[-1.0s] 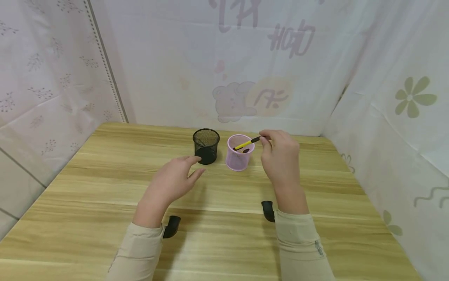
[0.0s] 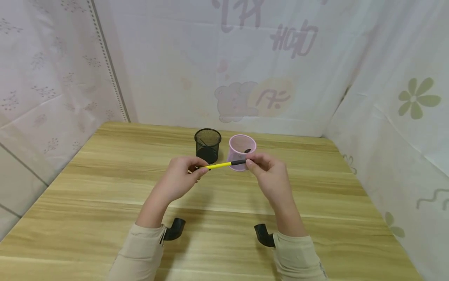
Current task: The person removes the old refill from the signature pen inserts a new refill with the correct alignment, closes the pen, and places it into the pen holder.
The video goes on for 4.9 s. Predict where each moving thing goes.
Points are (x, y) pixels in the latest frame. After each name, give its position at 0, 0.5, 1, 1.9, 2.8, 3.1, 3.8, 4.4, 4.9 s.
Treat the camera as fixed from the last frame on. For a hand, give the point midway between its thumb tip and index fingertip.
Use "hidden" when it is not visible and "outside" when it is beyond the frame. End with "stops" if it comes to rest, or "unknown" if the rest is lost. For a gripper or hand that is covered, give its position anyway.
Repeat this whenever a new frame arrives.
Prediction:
yellow pen barrel: (215, 166) (215, 172) (215, 175) (214, 178) (215, 178) (215, 178) (215, 176) stops
black pen grip and tip section: (240, 162) (240, 172) (240, 176) (239, 179) (240, 180) (237, 181) (240, 179) (236, 179) (235, 177)
left hand: (217, 170) (216, 175) (217, 176) (216, 179) unknown
right hand: (254, 160) (252, 174) (252, 178) (249, 182) (249, 181) (246, 180) stops

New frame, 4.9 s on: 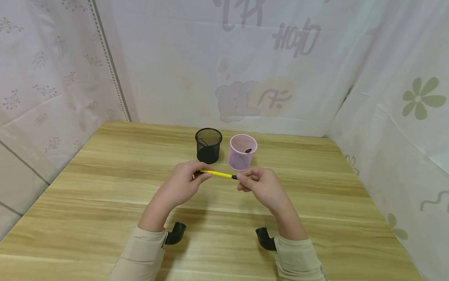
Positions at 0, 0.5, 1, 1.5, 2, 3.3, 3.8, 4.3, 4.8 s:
yellow pen barrel: (214, 173) (214, 174) (215, 175) (214, 176) (208, 173) (192, 179) (192, 181) (192, 182) (178, 181)
black pen grip and tip section: (236, 177) (239, 179) (237, 180) (241, 182) (246, 181) (248, 180) (247, 181) stops
left hand: (221, 175) (220, 175) (221, 176) (220, 177) (215, 174) (196, 180) (195, 183) (196, 183) (209, 178)

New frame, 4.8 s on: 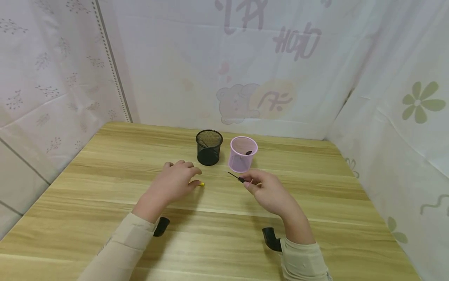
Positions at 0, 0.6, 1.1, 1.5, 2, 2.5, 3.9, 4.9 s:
thin black pen refill: (234, 176) (231, 182) (232, 183) (232, 181) (228, 178) (221, 176) (224, 174) (226, 175)
left hand: (209, 179) (236, 182) (234, 184) (230, 181) (224, 177) (221, 177) (223, 172) (225, 172)

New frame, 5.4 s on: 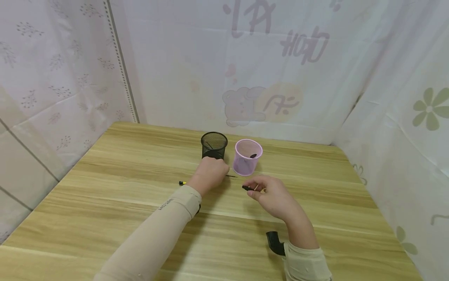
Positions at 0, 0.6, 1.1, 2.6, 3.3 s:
left hand: (228, 174) (227, 171) (218, 168) (208, 145) (217, 137)

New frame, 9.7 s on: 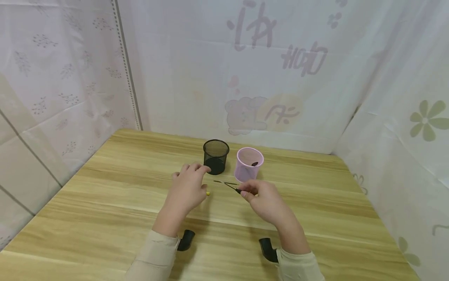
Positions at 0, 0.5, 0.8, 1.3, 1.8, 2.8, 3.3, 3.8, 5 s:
yellow pen barrel: (207, 194) (203, 193) (203, 199) (209, 187) (214, 185) (230, 197) (232, 197) (227, 190) (222, 187)
left hand: (217, 178) (207, 193) (208, 199) (214, 188) (219, 187) (234, 196) (236, 195) (232, 189) (228, 186)

